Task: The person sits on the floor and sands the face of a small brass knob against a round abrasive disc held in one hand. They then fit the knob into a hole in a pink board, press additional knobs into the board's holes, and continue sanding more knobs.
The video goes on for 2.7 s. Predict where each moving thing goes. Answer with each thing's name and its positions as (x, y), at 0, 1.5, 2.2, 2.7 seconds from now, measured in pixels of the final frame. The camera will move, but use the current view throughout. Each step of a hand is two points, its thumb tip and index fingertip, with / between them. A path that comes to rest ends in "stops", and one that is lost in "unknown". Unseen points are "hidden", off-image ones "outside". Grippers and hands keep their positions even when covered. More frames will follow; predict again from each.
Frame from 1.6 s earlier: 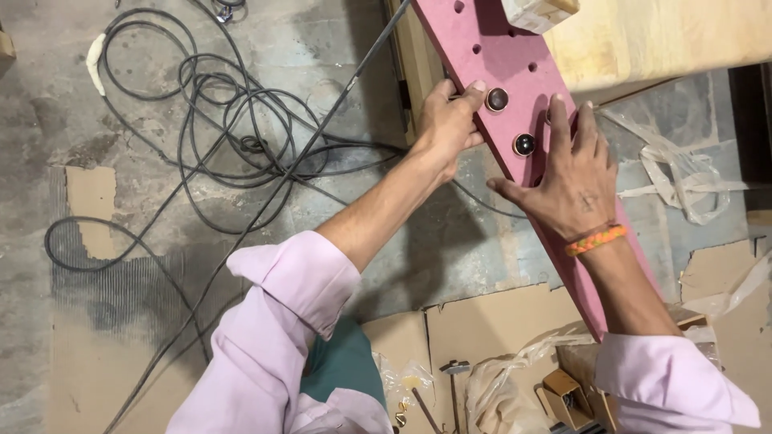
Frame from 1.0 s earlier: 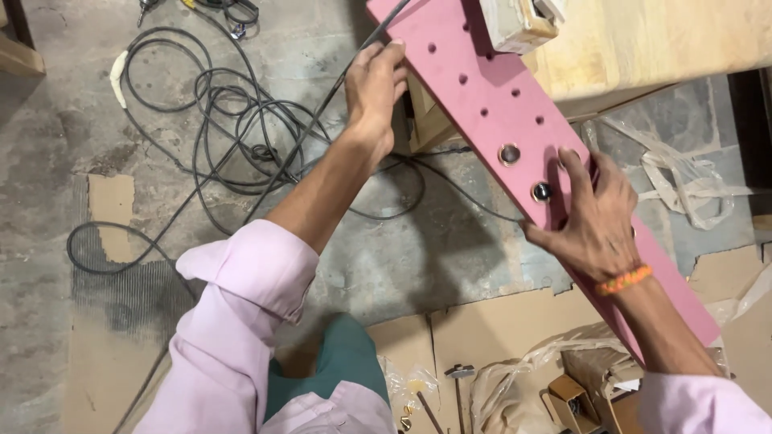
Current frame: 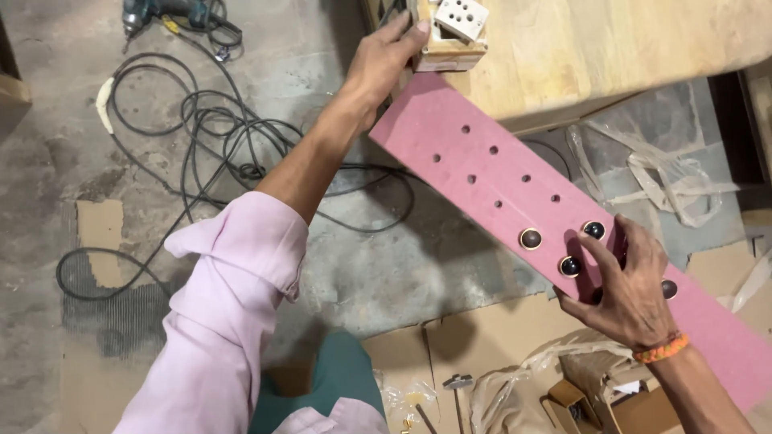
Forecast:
pink board with holes: (567, 235) (606, 301) (595, 264) (577, 256)
left hand: (428, 28)/(426, 22) (389, 332)/(403, 326) (429, 348)/(439, 340) (426, 389)/(422, 360)
right hand: (567, 304)/(583, 235) (640, 302)/(583, 277) (623, 328)/(617, 304) (602, 328)/(570, 297)

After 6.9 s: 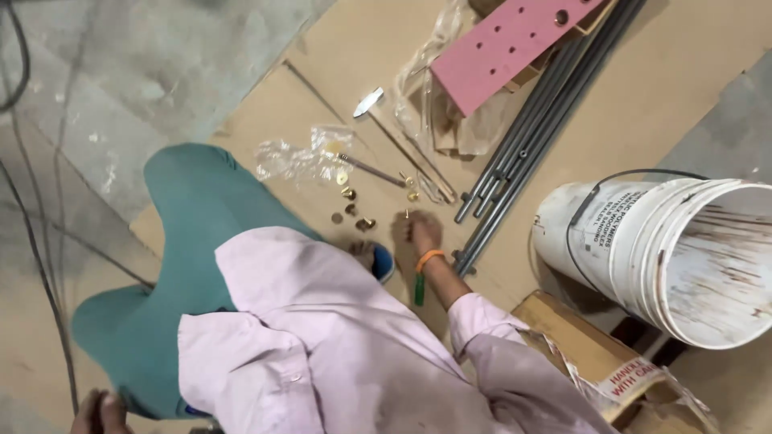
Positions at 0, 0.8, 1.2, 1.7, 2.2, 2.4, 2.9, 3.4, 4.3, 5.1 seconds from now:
brass knob with dark face: hidden (274, 243) (274, 243) (287, 248) (300, 252) (292, 263) (287, 270) (287, 238) (295, 226) (295, 226)
small brass knob: hidden (324, 277) (324, 277) (324, 277) (324, 277) (324, 277) (324, 277) (324, 277) (331, 258) (322, 259)
round dark brown cap: hidden (276, 236) (276, 236) (276, 236) (276, 236) (275, 229) hidden hidden hidden (230, 246)
right hand: (418, 212)/(412, 213) (420, 326)/(427, 355) (371, 291)/(371, 284) (383, 317)/(376, 314) (354, 235)/(347, 222) (338, 242)/(332, 227) (357, 253)/(358, 245) (357, 257)/(355, 251) (359, 253)/(355, 235) (335, 268)/(320, 245)

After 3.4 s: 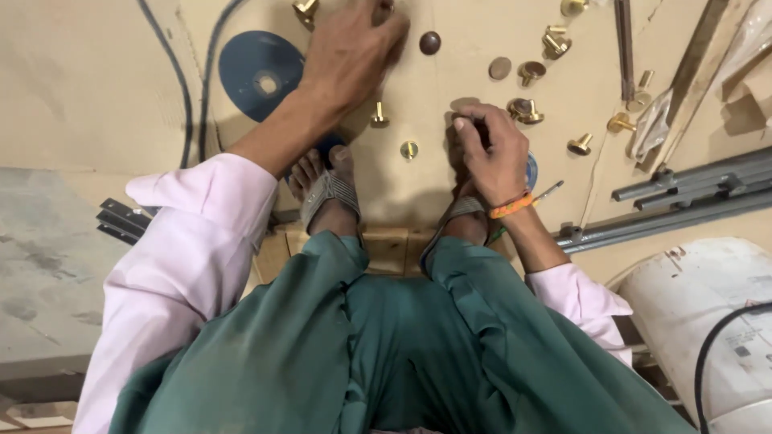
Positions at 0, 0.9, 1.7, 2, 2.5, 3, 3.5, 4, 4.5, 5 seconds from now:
brass knob with dark face: (384, 10) (421, 9) stops
small brass knob: (409, 149) (450, 130) (467, 161) (468, 165) (474, 168) (471, 162) (480, 166) (463, 182) (466, 187) (470, 183)
round dark brown cap: hidden hidden (424, 142) (421, 145) (430, 148) (434, 122) (394, 132) (405, 166) (423, 170) (431, 164)
left hand: (392, 46)/(394, 30) (431, 124)/(445, 114) (448, 176)/(477, 141) (447, 177)/(479, 144) (458, 187)/(482, 152) (441, 159)/(486, 149) (446, 157)/(491, 146) (443, 205)/(471, 164) (448, 216)/(465, 169) (452, 211)/(473, 165)
right hand: (459, 125)/(463, 112) (490, 148)/(504, 115) (470, 182)/(492, 146) (471, 183)/(492, 148) (481, 181)/(497, 155) (509, 239)/(517, 208) (504, 194)/(523, 138) (486, 198)/(493, 165) (485, 211)/(496, 177) (486, 204)/(505, 172)

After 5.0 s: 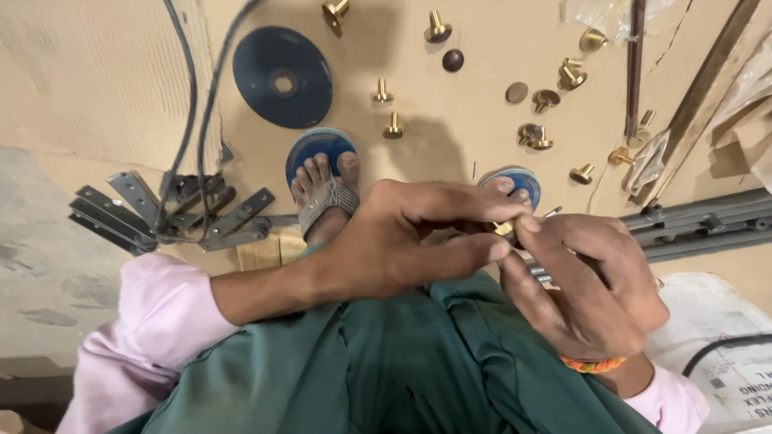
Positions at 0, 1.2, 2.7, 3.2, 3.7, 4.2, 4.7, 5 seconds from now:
small brass knob: (504, 228) (496, 203) (498, 244) (460, 198) (441, 188) hidden hidden hidden
small brass knob: (393, 128) (393, 128) (393, 128) (393, 128) (393, 128) (393, 128) (439, 145) (462, 161)
round dark brown cap: (514, 235) (501, 201) (529, 244) (478, 211) (447, 190) (467, 173) (479, 162) (487, 165)
left hand: (483, 254)/(507, 209) (476, 191)/(506, 188) (484, 273)/(518, 217) (456, 221)/(474, 192) (430, 191)/(438, 178) (415, 164)/(414, 147) (437, 150)/(448, 136) (440, 167)/(469, 140)
right hand: (507, 243)/(538, 219) (545, 227)/(567, 198) (513, 244)/(540, 229) (472, 220)/(482, 191) (444, 200)/(452, 178) (470, 181)/(473, 163) (481, 173)/(490, 151) (500, 174)/(506, 157)

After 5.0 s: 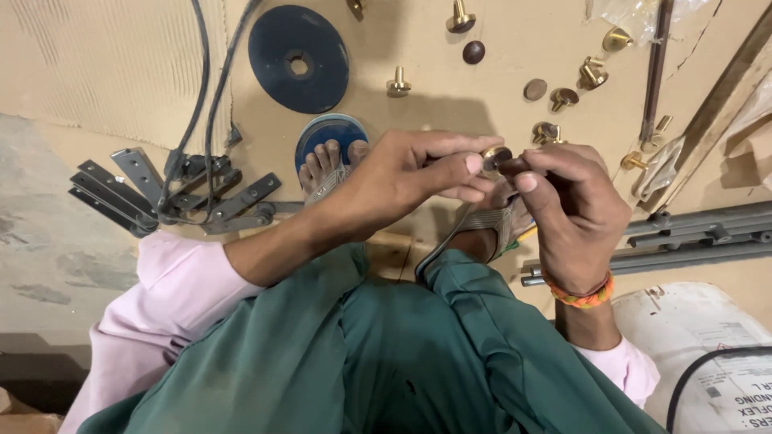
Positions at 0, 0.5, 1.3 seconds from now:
small brass knob: (495, 158) (513, 177) (522, 197)
round dark brown cap: (513, 166) (517, 185) (531, 204)
left hand: (472, 162)/(499, 138) (488, 185)/(518, 162) (501, 213)/(524, 176)
right hand: (525, 177)/(534, 160) (516, 195)/(539, 166) (524, 203)/(554, 188)

